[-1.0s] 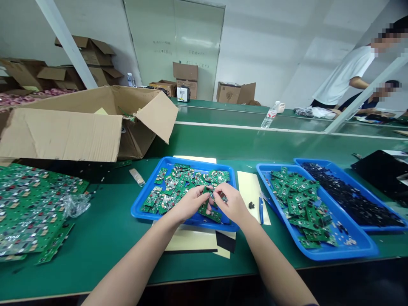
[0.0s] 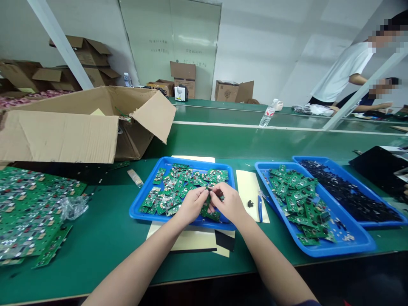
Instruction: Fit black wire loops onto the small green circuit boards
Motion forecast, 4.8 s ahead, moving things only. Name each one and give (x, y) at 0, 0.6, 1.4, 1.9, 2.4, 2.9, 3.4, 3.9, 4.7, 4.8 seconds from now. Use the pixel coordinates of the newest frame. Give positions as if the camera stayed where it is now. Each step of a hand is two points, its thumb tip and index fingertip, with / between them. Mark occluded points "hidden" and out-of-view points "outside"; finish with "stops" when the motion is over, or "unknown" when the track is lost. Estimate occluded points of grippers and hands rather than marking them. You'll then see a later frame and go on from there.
small green circuit board: (206, 204) (205, 197) (206, 190) (206, 191) (206, 190) (207, 190) (209, 191) (208, 200) (205, 201) (206, 204)
short black strip: (211, 190) (210, 185) (217, 188) (217, 191) (209, 191) (215, 199) (211, 190) stops
left hand: (211, 191)/(212, 203) (209, 184)/(213, 191) (211, 194)/(210, 186) (212, 194)/(208, 188) (205, 190)/(207, 185) (210, 195)/(208, 186) (213, 197)/(209, 190) (210, 189)/(210, 199) (211, 191)/(211, 204) (213, 194)/(212, 208)
right hand: (212, 193)/(213, 196) (216, 188)/(213, 189) (214, 191)/(214, 191) (219, 194)/(209, 193) (211, 192)/(211, 195) (211, 196)/(216, 202) (210, 193)/(214, 199) (215, 191)/(214, 188) (219, 189)/(212, 189) (220, 190)/(212, 188)

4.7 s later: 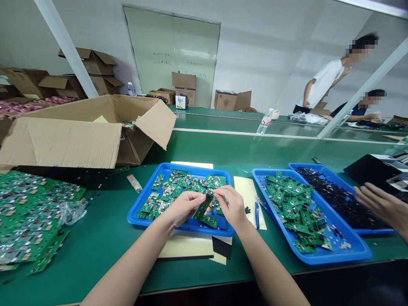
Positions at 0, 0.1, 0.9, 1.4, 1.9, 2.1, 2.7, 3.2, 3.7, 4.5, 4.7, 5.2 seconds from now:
small green circuit board: (203, 207) (203, 209) (207, 195) (206, 195) (208, 198) (208, 199) (205, 205) (208, 209) hidden hidden hidden hidden
left hand: (209, 196)/(209, 210) (211, 200)/(209, 213) (206, 197)/(210, 189) (204, 198)/(210, 190) (209, 203)/(212, 194) (209, 203)/(212, 200) (211, 199)/(211, 205) (216, 199)/(215, 205) (205, 182)/(209, 183) (203, 183)/(207, 185) (203, 184)/(203, 182) (163, 228)/(153, 225)
right hand: (217, 195)/(210, 194) (218, 196)/(210, 193) (214, 198)/(209, 199) (208, 199)/(210, 200) (209, 202)/(213, 207) (208, 202)/(211, 207) (211, 199)/(213, 200) (212, 197)/(214, 183) (293, 196)/(294, 184) (249, 207)/(248, 210) (247, 207)/(253, 209) (242, 201)/(237, 200)

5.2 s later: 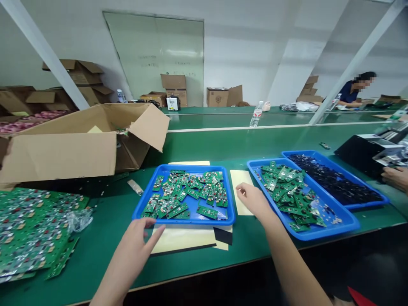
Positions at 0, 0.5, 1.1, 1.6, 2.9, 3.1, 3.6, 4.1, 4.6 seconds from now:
long black strip: hidden hidden (171, 248) (175, 246) (175, 252) (179, 252) (245, 206) (211, 192) (208, 189)
yellow backing sheet with black strips: (184, 239) (184, 239) (178, 247) (179, 247) (183, 246) (184, 244) (186, 240) (191, 244) (191, 244)
left hand: (166, 224)/(156, 223) (162, 246)/(154, 242) (164, 239)/(159, 230) (164, 239)/(157, 225) (166, 242)/(166, 230) (164, 247)/(166, 237) (166, 252)/(170, 257) (164, 219)/(162, 213) (174, 205)/(178, 209)
right hand: (239, 192)/(234, 192) (174, 247)/(171, 247) (165, 254)/(162, 254) (168, 248)/(163, 252) (169, 255)/(165, 262) (172, 259)/(171, 263) (265, 191)/(264, 193) (215, 186)/(216, 183) (206, 193)/(209, 188)

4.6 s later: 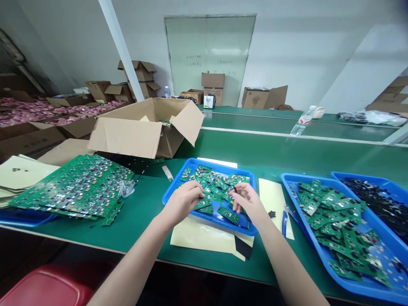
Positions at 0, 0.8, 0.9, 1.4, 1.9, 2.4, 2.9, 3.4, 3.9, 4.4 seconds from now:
small green circuit board: (200, 195) (229, 190) (219, 195) (225, 201) (227, 203) (227, 203) (228, 203) (225, 194) (227, 196) (230, 200)
long black strip: (235, 190) (239, 187) (243, 186) (233, 191) (233, 192) (233, 192) (240, 197) (236, 189) (238, 189) (272, 198)
left hand: (199, 195)/(203, 200) (234, 194)/(228, 198) (231, 190)/(224, 193) (230, 193)/(231, 200) (233, 195)/(237, 201) (234, 196)/(236, 204) (232, 193)/(230, 203) (225, 186)/(232, 185) (229, 187)/(237, 186) (234, 191)/(230, 209)
right hand: (232, 193)/(235, 189) (238, 189)/(239, 186) (246, 189)/(245, 186) (234, 196)/(228, 182) (235, 196)/(228, 185) (235, 196)/(227, 184) (234, 196)/(235, 179) (239, 197)/(237, 183) (236, 196)/(234, 188) (242, 191)/(237, 190)

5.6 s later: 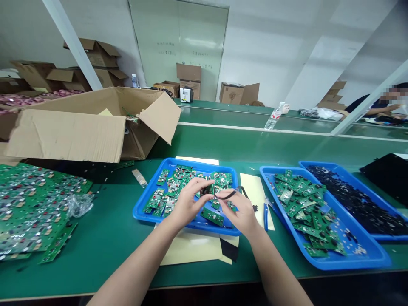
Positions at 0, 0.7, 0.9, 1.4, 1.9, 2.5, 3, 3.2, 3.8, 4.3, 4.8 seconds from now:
small green circuit board: (208, 190) (213, 194) (215, 198) (214, 193) (213, 196) (213, 194) (215, 195) (217, 197) (220, 195) (215, 198) (211, 189)
long black strip: (229, 195) (239, 213) (239, 213) (245, 223) (241, 217) (240, 222) (242, 221) (241, 224) (230, 196) (226, 190) (229, 198)
left hand: (213, 195)/(216, 183) (215, 200)/(218, 188) (217, 206)/(218, 195) (216, 198)/(215, 190) (217, 204)/(216, 194) (214, 198)/(219, 190) (213, 196)/(218, 185) (215, 199)/(221, 190) (216, 201)/(219, 195) (216, 202)/(221, 193) (207, 191)/(211, 182)
right hand: (221, 201)/(216, 195) (216, 202)/(219, 213) (216, 202)/(220, 212) (221, 199)/(219, 207) (217, 205)/(221, 215) (221, 196)/(217, 195) (220, 196)/(218, 181) (223, 194)/(219, 194) (240, 190)/(243, 177) (222, 197)/(221, 201) (219, 196)/(213, 188)

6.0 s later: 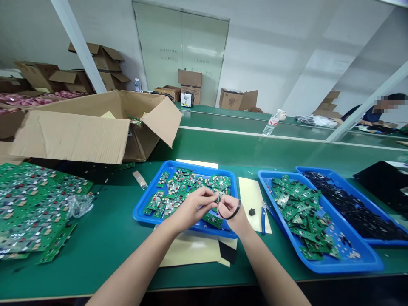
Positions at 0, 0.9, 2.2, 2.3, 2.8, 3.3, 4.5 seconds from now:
small green circuit board: (216, 200) (213, 208) hidden hidden hidden hidden hidden
small green circuit board: (212, 220) (212, 220) (207, 208) (206, 199) (197, 189) (199, 193) (205, 203)
long black strip: (233, 214) (236, 183) (260, 169) (239, 176) (209, 186) (213, 186) (214, 195)
left hand: (216, 205)/(223, 203) (219, 196)/(219, 205) (210, 206)/(202, 207) (207, 196)/(200, 197) (208, 191)/(205, 190) (209, 196)/(207, 200) (212, 197)/(217, 199)
right hand: (217, 204)/(221, 212) (223, 196)/(231, 174) (256, 182)/(253, 172) (245, 186)/(241, 175) (218, 206)/(212, 188) (224, 203)/(214, 182) (220, 200)/(220, 204)

